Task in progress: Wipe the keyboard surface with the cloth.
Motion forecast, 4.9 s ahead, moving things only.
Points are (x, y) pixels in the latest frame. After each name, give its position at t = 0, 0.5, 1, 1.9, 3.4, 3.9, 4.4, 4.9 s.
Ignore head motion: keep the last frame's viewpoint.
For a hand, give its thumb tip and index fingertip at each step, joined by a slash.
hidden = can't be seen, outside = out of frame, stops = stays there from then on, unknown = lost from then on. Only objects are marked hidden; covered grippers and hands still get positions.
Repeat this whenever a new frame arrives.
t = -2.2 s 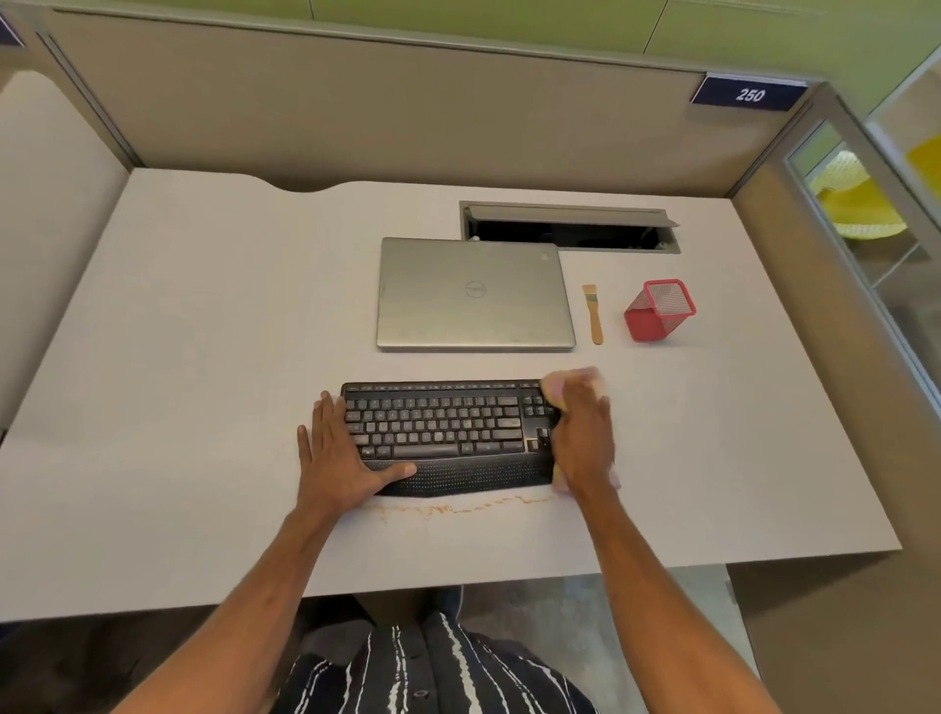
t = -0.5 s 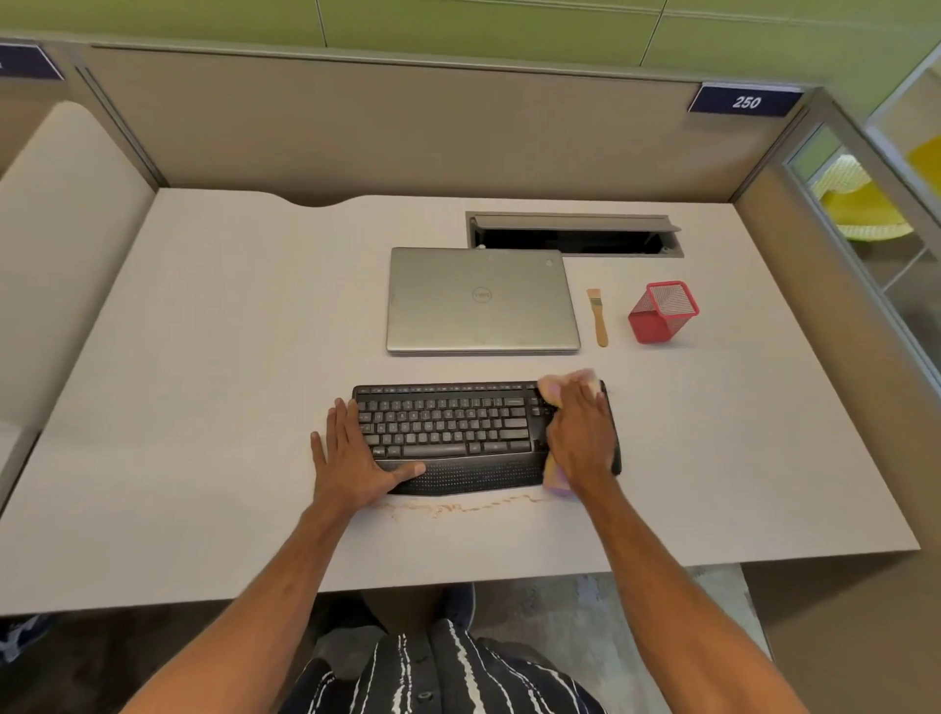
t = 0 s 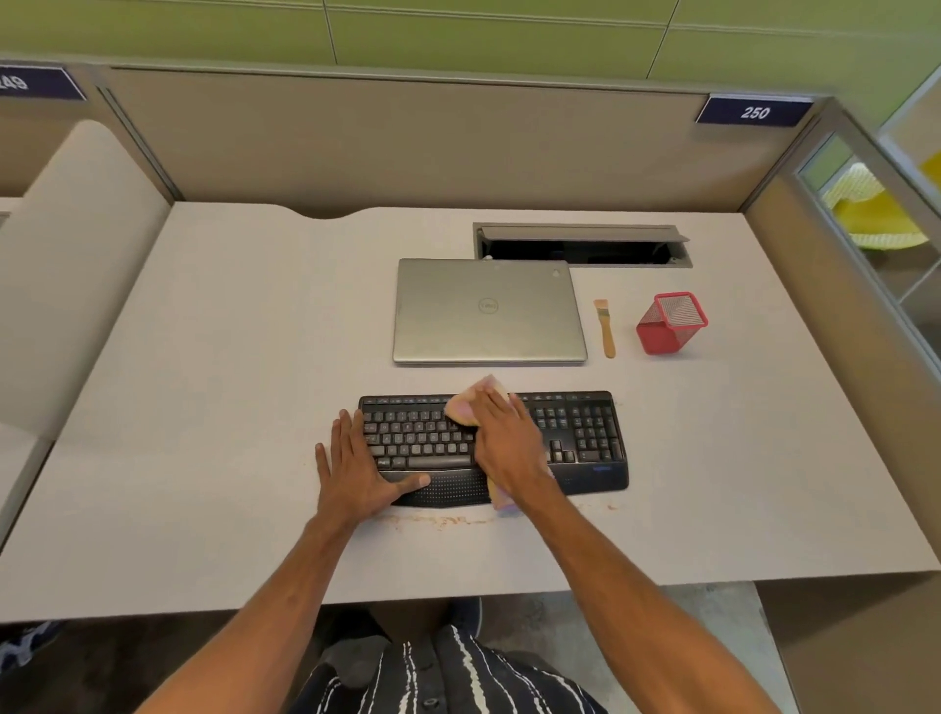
pink and yellow cloth: (485, 415) (580, 414) (440, 430) (512, 427) (415, 417) (570, 416) (416, 435) (405, 429)
left hand: (428, 473)/(355, 410) (429, 475)/(357, 408) (428, 469)/(352, 409) (431, 474)/(354, 408) (425, 470)/(351, 416) (428, 474)/(348, 412) (403, 479)/(346, 414) (401, 480)/(347, 416)
right hand: (483, 431)/(475, 396) (578, 427)/(574, 398) (421, 435)/(413, 395) (498, 431)/(489, 391) (396, 431)/(376, 395) (565, 422)/(566, 388) (388, 449)/(363, 410) (382, 432)/(362, 397)

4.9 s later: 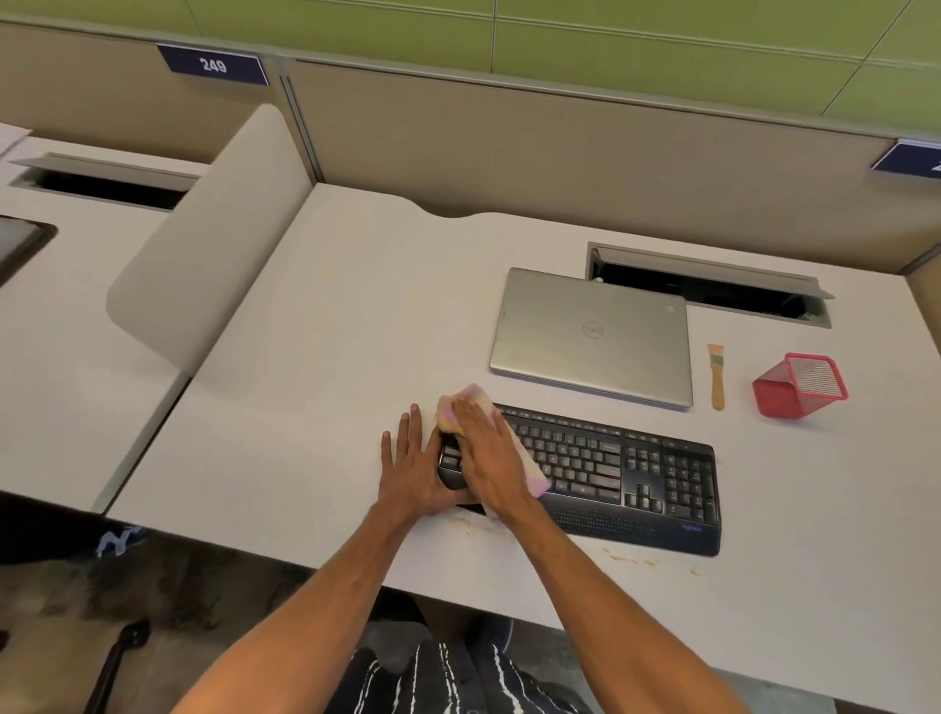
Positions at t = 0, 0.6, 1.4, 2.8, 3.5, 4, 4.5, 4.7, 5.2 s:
pink and yellow cloth: (494, 439) (492, 429) (491, 438) (601, 478) (586, 485) (553, 488) (653, 492) (640, 492) (662, 476)
left hand: (484, 489)/(438, 412) (488, 492)/(409, 409) (487, 489)/(409, 407) (500, 495)/(452, 399) (505, 500)/(451, 401) (508, 494)/(451, 401) (521, 494)/(463, 400) (558, 506)/(515, 404) (569, 514)/(545, 412)
right hand: (471, 436)/(459, 398) (477, 442)/(446, 405) (479, 457)/(440, 427) (585, 483)/(577, 438) (572, 490)/(558, 446) (527, 500)/(509, 459) (644, 505)/(642, 453) (626, 501)/(623, 452) (650, 490)/(637, 435)

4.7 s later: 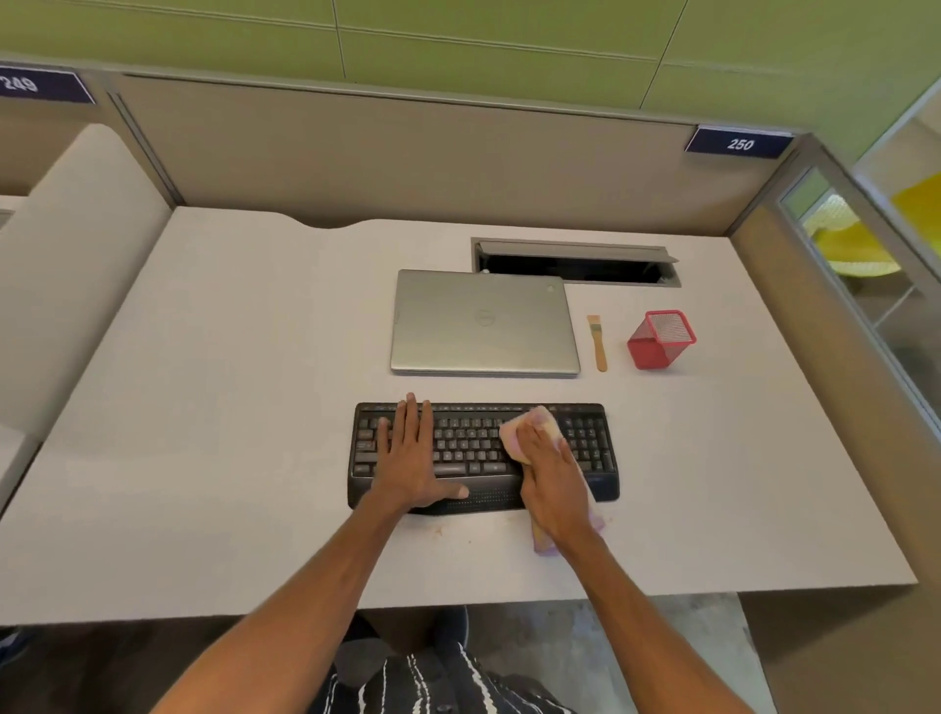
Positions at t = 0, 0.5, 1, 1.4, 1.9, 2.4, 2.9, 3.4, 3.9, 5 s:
pink and yellow cloth: (544, 456) (562, 438) (566, 446) (563, 447) (567, 461) (570, 464) (587, 469) (586, 464) (577, 462) (590, 449)
left hand: (474, 487)/(420, 400) (486, 493)/(450, 402) stops
right hand: (534, 468)/(525, 424) (554, 454)/(535, 407) (557, 470)/(533, 419) (553, 470)/(529, 418) (558, 482)/(534, 434) (567, 484)/(546, 434) (558, 463)/(566, 434) (576, 484)/(563, 438) (564, 483)/(557, 434) (582, 457)/(564, 414)

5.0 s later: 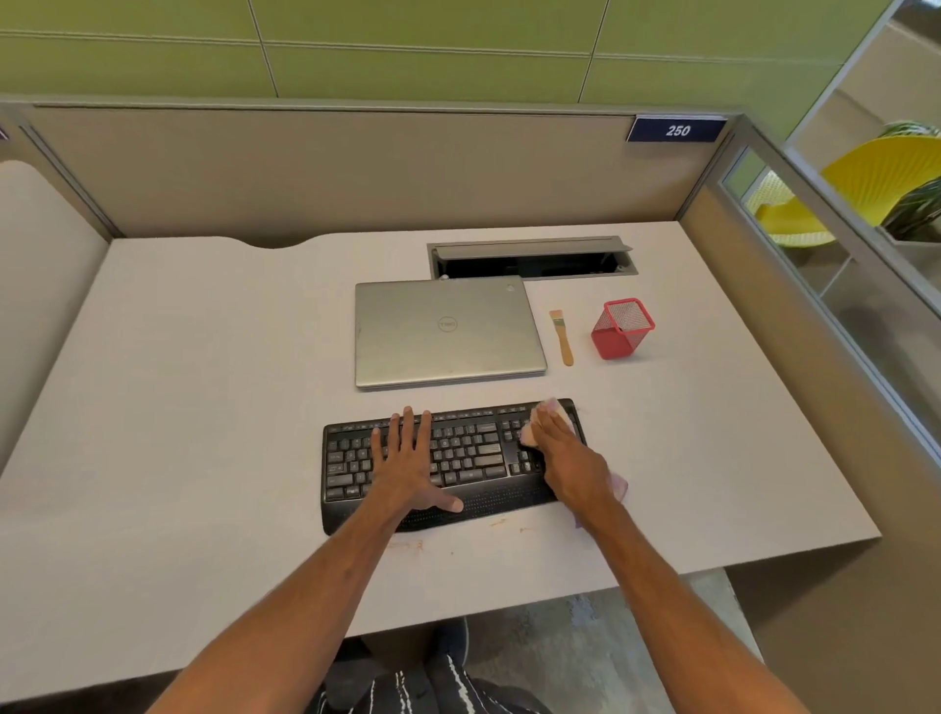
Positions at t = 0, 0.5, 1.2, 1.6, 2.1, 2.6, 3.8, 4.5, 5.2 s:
pink and yellow cloth: (562, 445) (568, 435) (595, 488) (575, 457) (549, 463) (524, 463) (422, 484) (421, 489) (439, 488)
left hand: (463, 507)/(422, 412) (464, 506)/(421, 411) (463, 506)/(421, 410) (462, 507)/(422, 410) (464, 505)/(422, 409) (385, 512)/(332, 418) (326, 445)/(316, 413) (329, 448)/(337, 412) (359, 446)/(354, 422)
right hand: (555, 454)/(534, 412) (558, 435)/(552, 393) (582, 476)/(576, 447) (568, 460)/(550, 421) (539, 478)/(515, 435) (525, 485)/(484, 447) (413, 508)/(356, 496) (404, 518)/(355, 508) (426, 521)/(376, 509)

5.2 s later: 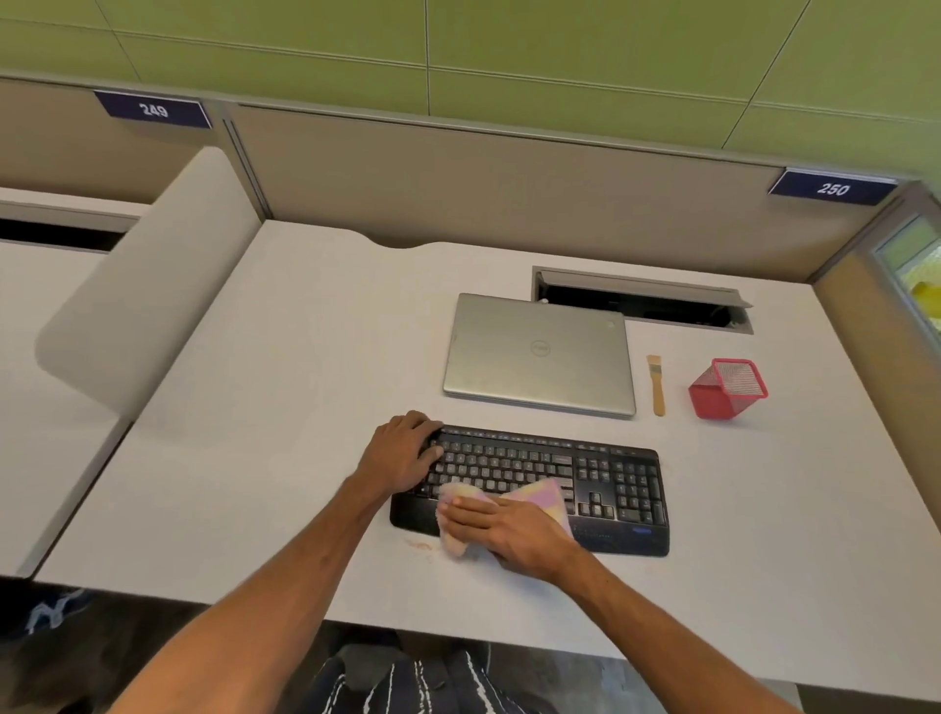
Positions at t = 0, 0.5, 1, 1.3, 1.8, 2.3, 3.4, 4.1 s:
pink and yellow cloth: (506, 509) (499, 510) (456, 510) (545, 527) (472, 512) (558, 532) (502, 527) (570, 533)
right hand: (486, 538)/(443, 513) (481, 534)/(437, 522) (432, 534)/(391, 523) (521, 547)/(485, 530) (447, 539)/(410, 518) (536, 556)/(501, 532) (475, 545)/(444, 529) (559, 549)/(528, 522)

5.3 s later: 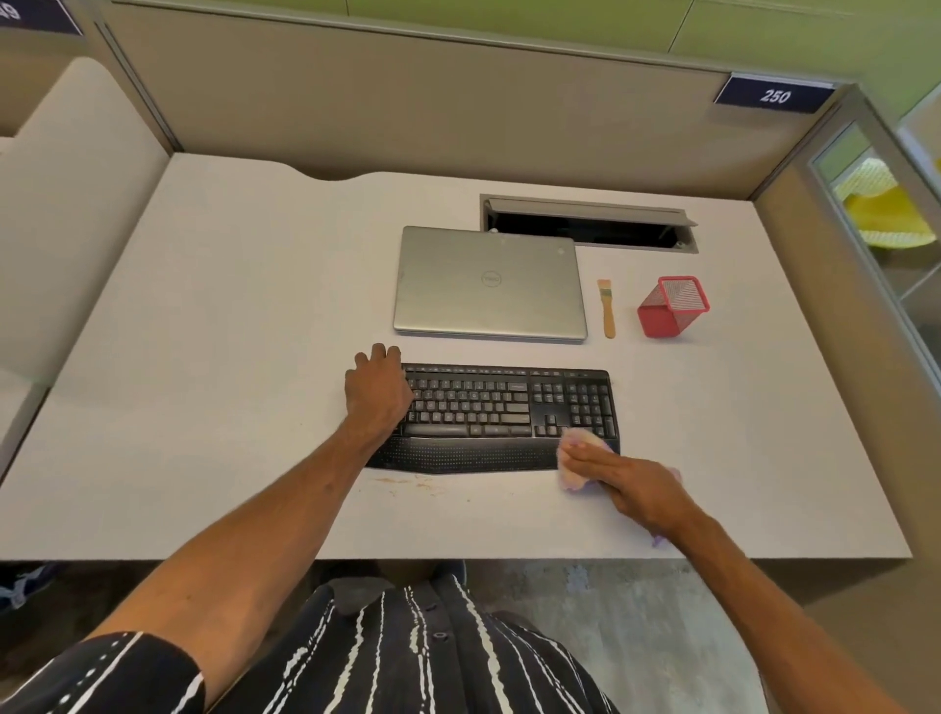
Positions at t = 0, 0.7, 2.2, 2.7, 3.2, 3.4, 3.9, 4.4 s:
pink and yellow cloth: (597, 465) (581, 468) (632, 465) (628, 435) (629, 476) (632, 467) (613, 446) (526, 456)
left hand: (395, 376)/(387, 362) (400, 377)/(387, 359) (409, 375)/(391, 361) (409, 377)/(392, 363) (412, 373)/(392, 362) (415, 370)/(391, 365) (426, 377)/(391, 365) (461, 426)/(422, 370)
right hand: (597, 480)/(566, 454) (575, 485)/(545, 456) (624, 463)/(602, 437) (613, 404)/(599, 386) (620, 453)/(605, 428) (624, 436)/(609, 411) (608, 429)/(593, 405) (531, 476)/(491, 448)

